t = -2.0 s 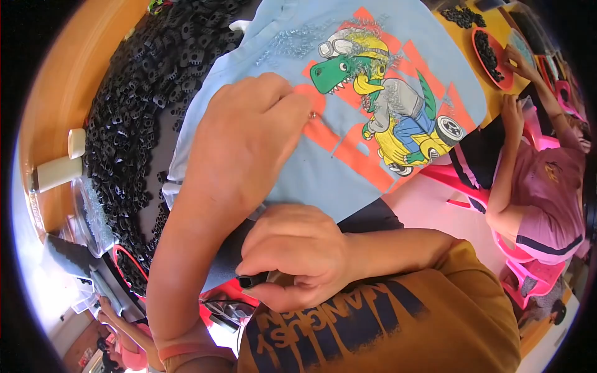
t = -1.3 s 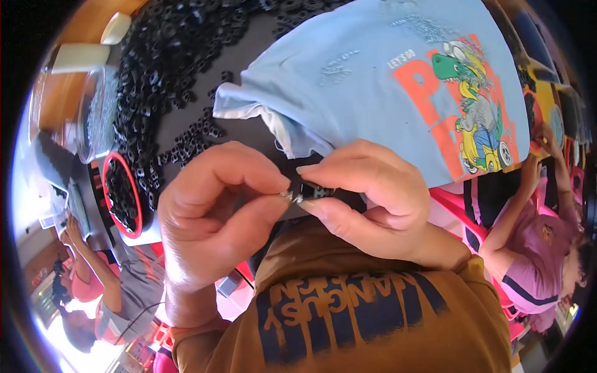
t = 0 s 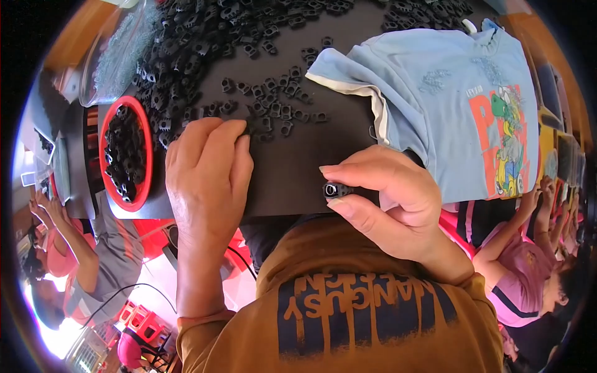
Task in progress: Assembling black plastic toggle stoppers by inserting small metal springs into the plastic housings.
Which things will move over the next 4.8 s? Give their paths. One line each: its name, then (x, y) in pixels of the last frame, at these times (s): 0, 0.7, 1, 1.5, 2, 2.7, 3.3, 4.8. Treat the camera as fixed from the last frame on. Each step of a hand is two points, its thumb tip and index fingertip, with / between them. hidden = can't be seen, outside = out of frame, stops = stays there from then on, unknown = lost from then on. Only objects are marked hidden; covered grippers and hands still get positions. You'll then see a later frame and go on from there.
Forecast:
black plastic toggle housing: (337, 190) (334, 199) (337, 198) (344, 178) (376, 162) hidden hidden hidden
black plastic toggle plunger: hidden (317, 196) (325, 198) (330, 178) hidden hidden hidden hidden
left hand: (237, 141)/(236, 124) (302, 203)/(310, 188) (302, 205)/(320, 191) (314, 189)/(326, 150) (347, 172)/(360, 148) (258, 180)/(256, 163) (267, 179)/(265, 156) (301, 168)/(288, 164)
right hand: (336, 202)/(329, 173) (336, 213)/(330, 187) (334, 212)/(333, 193) (348, 195)/(338, 180) (383, 176)/(361, 163) unknown

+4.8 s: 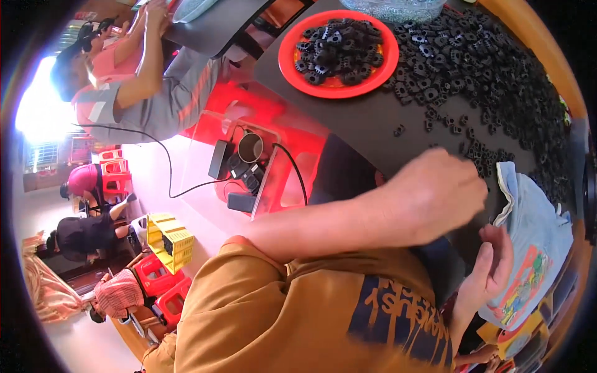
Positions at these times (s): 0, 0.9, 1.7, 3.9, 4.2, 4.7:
black plastic toggle housing: hidden (465, 260) hidden (469, 257) (476, 255) (468, 257)
small metal spring: hidden hidden hidden hidden (533, 217) (472, 253)
left hand: (465, 205)/(466, 197) (509, 221)/(519, 220) (514, 211)/(520, 213) (528, 216)/(532, 217) (533, 209)/(535, 211) (473, 240)/(480, 236)
right hand: (486, 246)/(493, 229) (458, 267)/(469, 258) (459, 263)/(465, 250) (461, 266)/(474, 255) (468, 262)/(482, 250) (460, 264)/(473, 255)

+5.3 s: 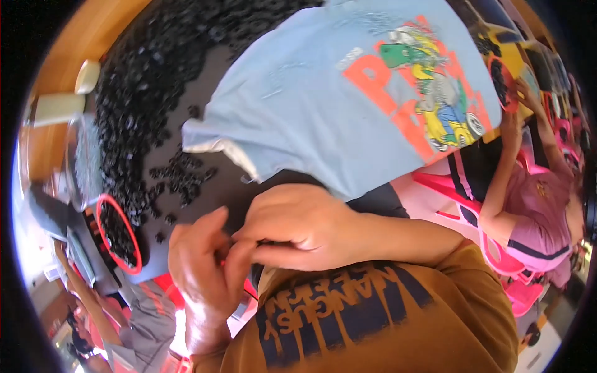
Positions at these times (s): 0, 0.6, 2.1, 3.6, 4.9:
black plastic toggle housing: hidden hidden (272, 234) hidden (255, 214)
left hand: (248, 240)/(220, 214) (314, 120)/(331, 92) (174, 226)/(162, 211) (238, 257)/(244, 246) (230, 225)/(223, 197)
right hand: (255, 257)/(244, 244) (251, 277)/(252, 255) (273, 253)/(251, 229) (260, 261)/(255, 245) (258, 230)/(247, 220)

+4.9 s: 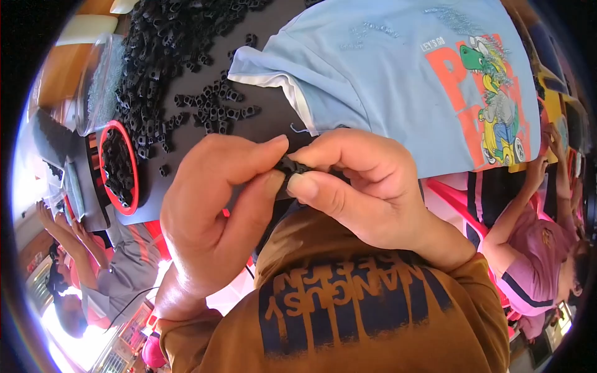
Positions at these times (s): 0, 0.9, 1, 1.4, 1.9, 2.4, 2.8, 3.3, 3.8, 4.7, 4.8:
black plastic toggle housing: (300, 171) (290, 167) (293, 166) outside hidden hidden hidden hidden hidden hidden hidden
left hand: (266, 177)/(273, 140) (297, 174)/(288, 133) (296, 173)/(290, 134) (267, 150)/(246, 77) unknown
right hand: (300, 189)/(289, 176) (310, 176)/(286, 167) (309, 174)/(285, 166) (298, 194)/(275, 180) (285, 210)/(267, 195) (297, 215)/(283, 198) (300, 204)/(280, 189) (288, 209)/(275, 192) (281, 224)/(269, 207) (292, 236)/(289, 218) (291, 236)/(287, 219)

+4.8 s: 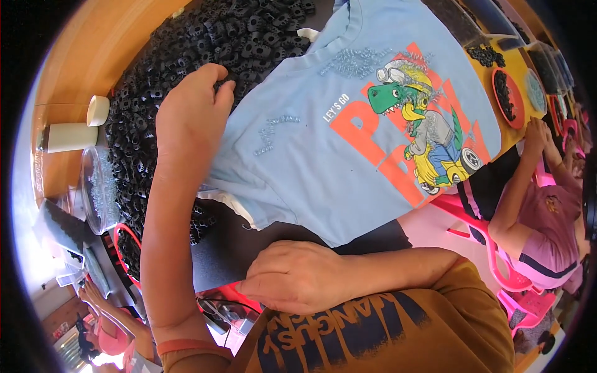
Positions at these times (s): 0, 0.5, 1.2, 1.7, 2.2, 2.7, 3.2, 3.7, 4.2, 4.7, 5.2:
black plastic toggle housing: hidden (256, 208) (291, 215) (284, 225) (283, 226) (282, 224) (284, 223) (296, 208) (293, 210) (300, 209) (299, 202)
small metal spring: hidden hidden hidden hidden hidden hidden hidden (274, 183) (280, 206) (284, 211) (264, 221)
left hand: (226, 85)/(220, 76) (242, 213)/(248, 197) (202, 122)/(249, 120) (190, 132)/(245, 125) (272, 133)/(269, 114) (275, 130)/(272, 132) (280, 145)/(280, 130) (259, 164)/(260, 132) (265, 192)/(269, 165) (272, 216)/(282, 193) (246, 224)/(245, 205)
right hand: (265, 302)/(258, 291) (289, 240)/(278, 189) (289, 235)/(279, 207) (286, 239)/(274, 211) (283, 242)/(270, 213) (283, 241)/(271, 212) (284, 241)/(271, 214) (291, 229)/(280, 198) (288, 227)/(286, 203) (294, 223)/(287, 203) (319, 195)/(289, 181)

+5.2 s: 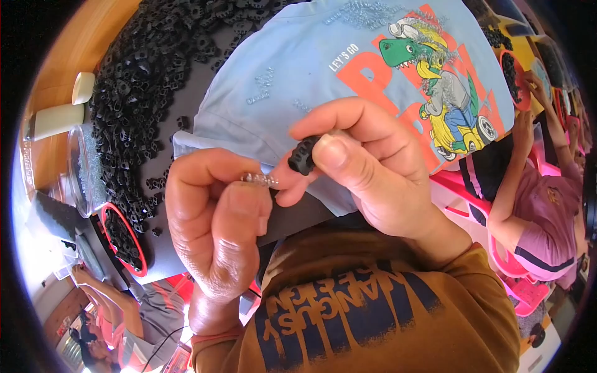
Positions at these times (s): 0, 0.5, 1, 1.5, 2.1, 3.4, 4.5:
black plastic toggle housing: (304, 155) (297, 166) (294, 176) (287, 188) (292, 187) (288, 186) (287, 190)
small metal spring: (259, 179) (276, 162) (279, 174) (278, 193) (284, 192) (279, 190) (276, 188)
black plastic toggle plunger: hidden hidden hidden (210, 188) (264, 189) (245, 191) (263, 189)
left hand: (236, 183)/(236, 160) (258, 170)/(255, 145) (263, 174)/(262, 155) (222, 206)/(224, 155) (259, 195)/(223, 120) (247, 206)/(237, 175) (256, 200)/(249, 176)
right hand: (330, 145)/(291, 130) (325, 162)/(294, 143) (298, 191)/(286, 174) (295, 201)/(285, 183) (304, 200)/(290, 186) (293, 206)/(287, 181) (294, 206)/(285, 192)

